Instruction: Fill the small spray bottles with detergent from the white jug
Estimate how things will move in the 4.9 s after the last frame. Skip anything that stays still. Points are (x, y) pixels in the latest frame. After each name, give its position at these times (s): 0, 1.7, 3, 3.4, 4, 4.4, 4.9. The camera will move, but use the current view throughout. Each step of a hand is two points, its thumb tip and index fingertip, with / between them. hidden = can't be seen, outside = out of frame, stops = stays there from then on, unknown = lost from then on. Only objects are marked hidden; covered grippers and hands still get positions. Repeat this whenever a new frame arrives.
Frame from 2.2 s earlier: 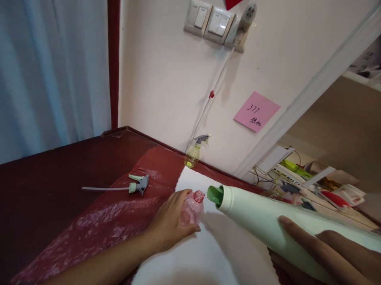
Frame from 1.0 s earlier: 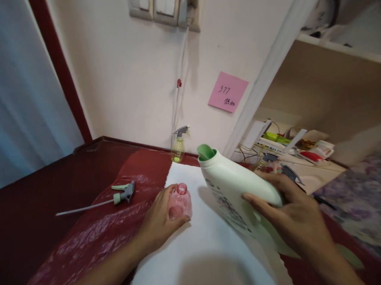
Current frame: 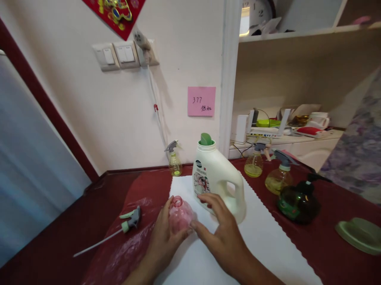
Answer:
pink spray bottle: hidden (180, 220) (184, 223) (180, 224) (180, 225) (181, 228) (178, 229)
gray and green spray head with tube: (132, 219) hidden (175, 189) (173, 203) stops
right hand: (199, 221)/(199, 198) (180, 237)/(185, 201) (185, 195)/(165, 186) (173, 199)/(170, 206) (175, 200)/(171, 209) (181, 199)/(163, 205) (180, 201)/(164, 206)

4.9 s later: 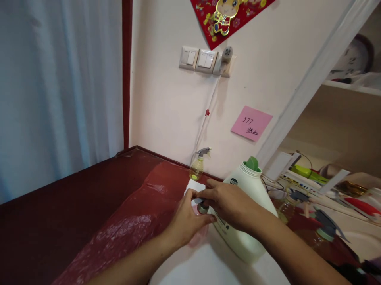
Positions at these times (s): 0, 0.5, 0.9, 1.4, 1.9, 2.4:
left hand: (212, 217)/(203, 199) (210, 217)/(206, 200) (206, 211)/(206, 203) (209, 211)/(206, 201) (210, 214)/(203, 203) (211, 213)/(202, 201)

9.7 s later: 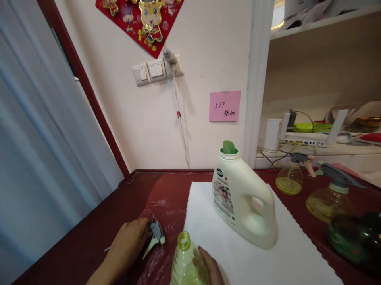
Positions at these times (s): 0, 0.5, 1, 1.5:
left hand: (148, 230)/(153, 228) (167, 264)/(172, 222) (196, 245)/(189, 209) (196, 251)/(191, 216)

